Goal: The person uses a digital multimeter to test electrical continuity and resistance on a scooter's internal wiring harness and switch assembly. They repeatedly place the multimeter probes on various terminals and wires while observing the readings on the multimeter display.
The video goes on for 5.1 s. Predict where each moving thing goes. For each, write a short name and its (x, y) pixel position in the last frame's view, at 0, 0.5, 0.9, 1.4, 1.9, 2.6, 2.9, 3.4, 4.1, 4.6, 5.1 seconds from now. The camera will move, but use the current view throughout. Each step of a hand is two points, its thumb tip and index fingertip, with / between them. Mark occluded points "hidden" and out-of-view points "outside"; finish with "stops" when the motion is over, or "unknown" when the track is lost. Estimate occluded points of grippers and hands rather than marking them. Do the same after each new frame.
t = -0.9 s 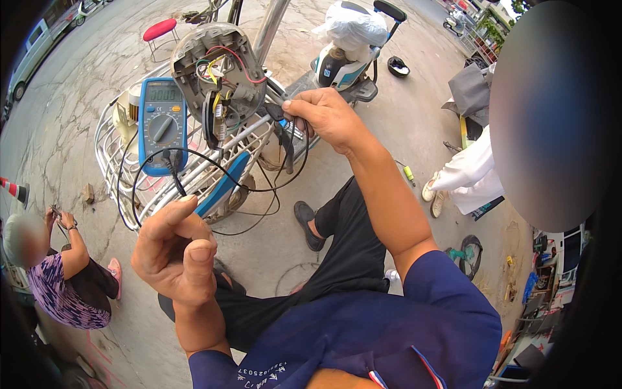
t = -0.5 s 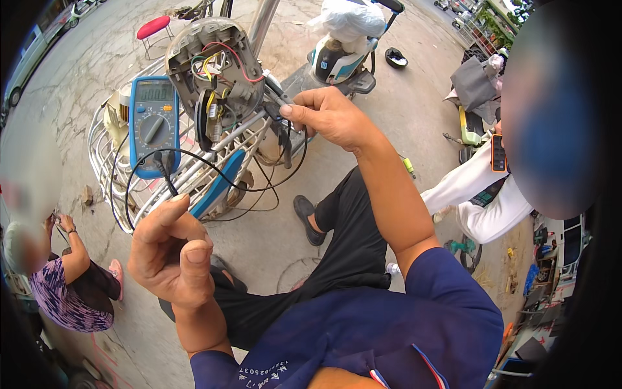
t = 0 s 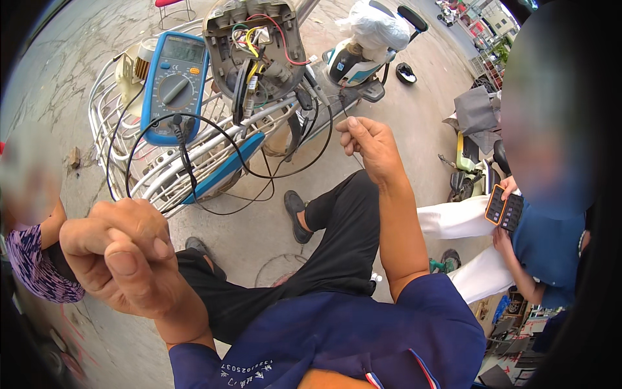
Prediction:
pair of black and gray multimeter probes: (316, 86) (316, 86) (316, 86) (316, 86) (316, 86) (316, 86) (315, 90) (313, 88) (311, 53) (340, 50) (404, 66)
left hand: (115, 252)/(125, 243) (44, 296)/(77, 302) (56, 189)/(68, 196) (39, 233)/(62, 194) (219, 246)/(99, 191) (259, 193)/(221, 210) (264, 189)/(221, 208) (287, 183)/(247, 223) (281, 185)/(247, 214) (280, 184)/(238, 201) (299, 187)/(274, 191)
right hand: (351, 119)/(339, 130) (372, 138)/(363, 143) (376, 156)/(369, 160) (345, 180)/(349, 181) (340, 183)/(343, 186) (316, 82)/(321, 56) (315, 105)/(312, 75) (316, 121)/(307, 95) (308, 93)/(316, 73) (337, 74)/(347, 62) (410, 115)/(426, 94)

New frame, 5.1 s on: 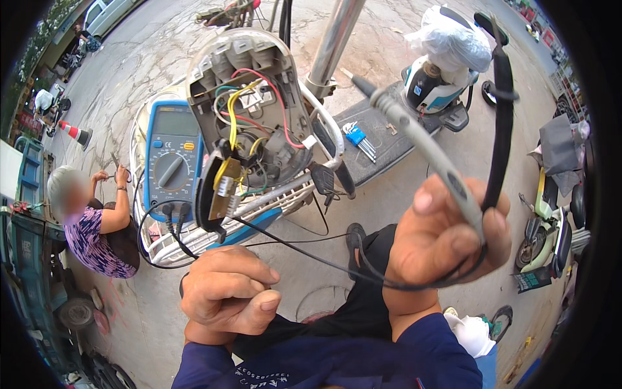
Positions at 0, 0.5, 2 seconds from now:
pair of black and gray multimeter probes: (457, 156) (282, 298) (367, 259)
left hand: (282, 293)/(258, 287) (196, 308)/(254, 253) (286, 337)/(280, 267)
right hand: (451, 237)/(487, 203) (292, 352)/(303, 362) (396, 337)/(388, 283)

